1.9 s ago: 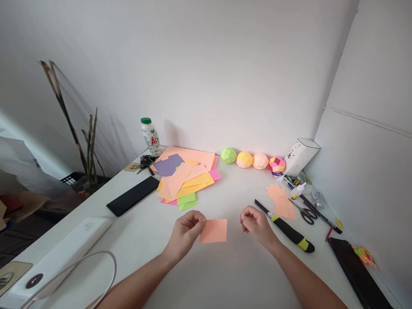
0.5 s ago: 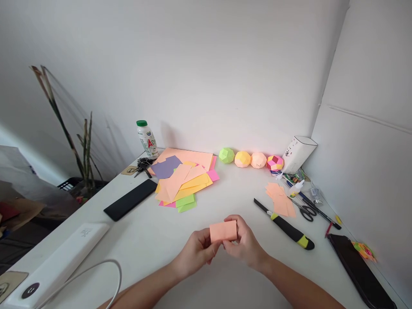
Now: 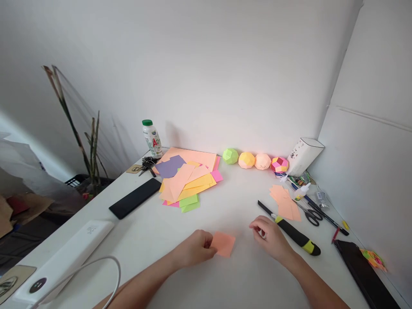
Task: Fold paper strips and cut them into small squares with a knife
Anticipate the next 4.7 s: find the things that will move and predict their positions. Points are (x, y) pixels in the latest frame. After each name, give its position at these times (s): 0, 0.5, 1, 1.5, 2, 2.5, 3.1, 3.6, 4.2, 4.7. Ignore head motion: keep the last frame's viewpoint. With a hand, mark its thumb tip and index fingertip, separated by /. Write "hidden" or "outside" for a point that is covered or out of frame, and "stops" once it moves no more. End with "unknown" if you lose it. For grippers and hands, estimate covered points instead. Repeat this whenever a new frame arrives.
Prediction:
small folded peach paper: (223, 244) (228, 238) (226, 239) (224, 242) (225, 241) (226, 241) (224, 237) (225, 236) (226, 236) (228, 239)
black and lime utility knife: (290, 229) (284, 227) (270, 243) (265, 246) (265, 246) (265, 247) (262, 252) (262, 252) (260, 250) (261, 257)
left hand: (214, 251)/(204, 250) (219, 251)/(232, 235) (220, 249)/(231, 238) (222, 247)/(230, 239) (224, 245)/(230, 240) (223, 248)/(229, 244) (230, 295)/(233, 237) unknown
right hand: (255, 230)/(251, 230) (284, 231)/(279, 220) (281, 248)/(263, 239) (277, 253)/(257, 247) (275, 253)/(256, 247) (275, 253)/(255, 245) (275, 260)/(256, 250) (274, 262)/(255, 250) (269, 258)/(252, 247) (272, 266)/(254, 254)

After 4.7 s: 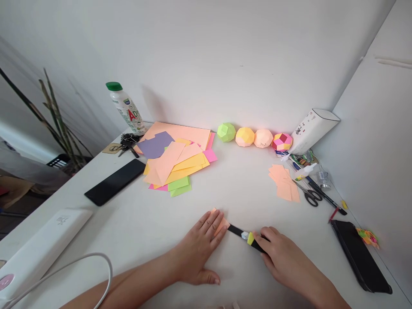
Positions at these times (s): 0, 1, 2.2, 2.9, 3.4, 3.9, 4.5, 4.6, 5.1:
black and lime utility knife: (257, 244) (246, 229) (266, 226) (260, 233) (262, 236) (261, 236) (261, 236) (261, 236) (259, 239)
right hand: (268, 249)/(249, 236) (255, 238)/(240, 221) (275, 231)/(257, 221) (269, 239)/(249, 228) (275, 242)/(254, 233) (273, 242)/(253, 231) (273, 243)/(252, 231) (273, 243)/(252, 233) (271, 247)/(251, 235)

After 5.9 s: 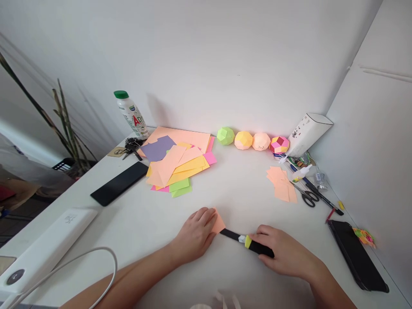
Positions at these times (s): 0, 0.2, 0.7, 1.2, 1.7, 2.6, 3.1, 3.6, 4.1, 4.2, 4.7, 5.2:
black and lime utility knife: (254, 245) (254, 247) (247, 250) (248, 249) (246, 247) (241, 236) (239, 232) (238, 227) (259, 226) (261, 225) (263, 225) (263, 230)
left hand: (212, 231)/(219, 218) (212, 232)/(219, 218) (213, 231)/(218, 218) (212, 231)/(212, 231) (211, 231)/(208, 233) (209, 230)/(207, 236) (209, 229)/(207, 235) (210, 230)/(208, 234) (208, 237)/(210, 229) (204, 236)/(209, 233) (205, 236)/(211, 232) (209, 231)/(214, 228)
right hand: (265, 255)/(247, 241) (264, 258)/(247, 245) (256, 260)/(243, 248) (256, 258)/(241, 241) (254, 254)/(242, 240) (246, 242)/(235, 227) (243, 238)/(233, 223) (241, 232)/(234, 217) (266, 232)/(251, 218) (269, 231)/(254, 218) (269, 230)/(256, 217) (271, 237)/(254, 224)

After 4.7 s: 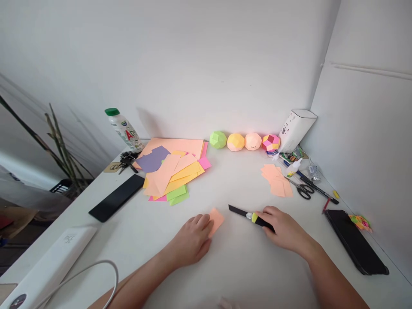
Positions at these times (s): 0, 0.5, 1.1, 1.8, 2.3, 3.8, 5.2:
black and lime utility knife: (261, 221) (261, 226) (260, 231) (262, 234) (256, 236) (257, 237) (255, 239)
left hand: (205, 239)/(211, 235) (209, 233)/(213, 230) (215, 232)/(215, 224) (210, 222)/(209, 230) (213, 224)/(209, 232) (215, 233)/(218, 225) unknown
right hand: (267, 226)/(254, 214) (269, 232)/(252, 221) (270, 236)/(251, 228) (273, 239)/(251, 228) (266, 241)/(247, 231) stops

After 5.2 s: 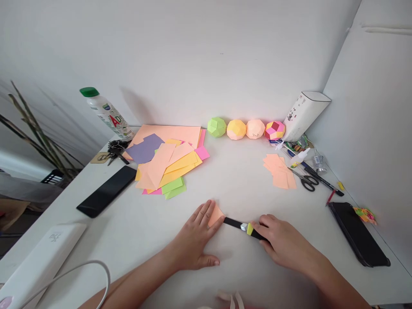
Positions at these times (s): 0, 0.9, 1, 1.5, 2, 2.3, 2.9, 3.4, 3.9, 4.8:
black and lime utility knife: (257, 233) (250, 226) (250, 226) (248, 224) (246, 222) (245, 221) (244, 219) stops
right hand: (267, 238)/(250, 227) (258, 231)/(244, 219) (257, 230)/(244, 219) (255, 229)/(243, 216) (250, 225)/(240, 213) (248, 224)/(238, 211) (248, 223)/(238, 210) (246, 223)/(237, 210) (245, 223)/(236, 209) (243, 222)/(235, 208)

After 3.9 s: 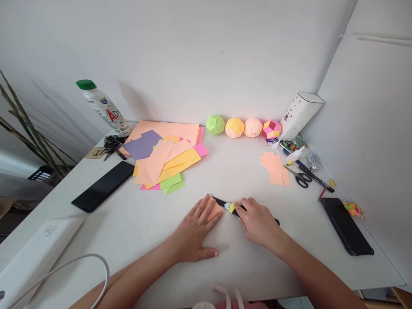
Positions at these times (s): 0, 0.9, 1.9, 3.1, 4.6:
black and lime utility knife: (240, 211) (239, 211) (258, 215) (259, 220) (256, 211)
right hand: (243, 217)/(234, 205) (241, 216)/(233, 204) (266, 220)/(249, 214) (267, 225)/(249, 220) (243, 239)/(231, 219)

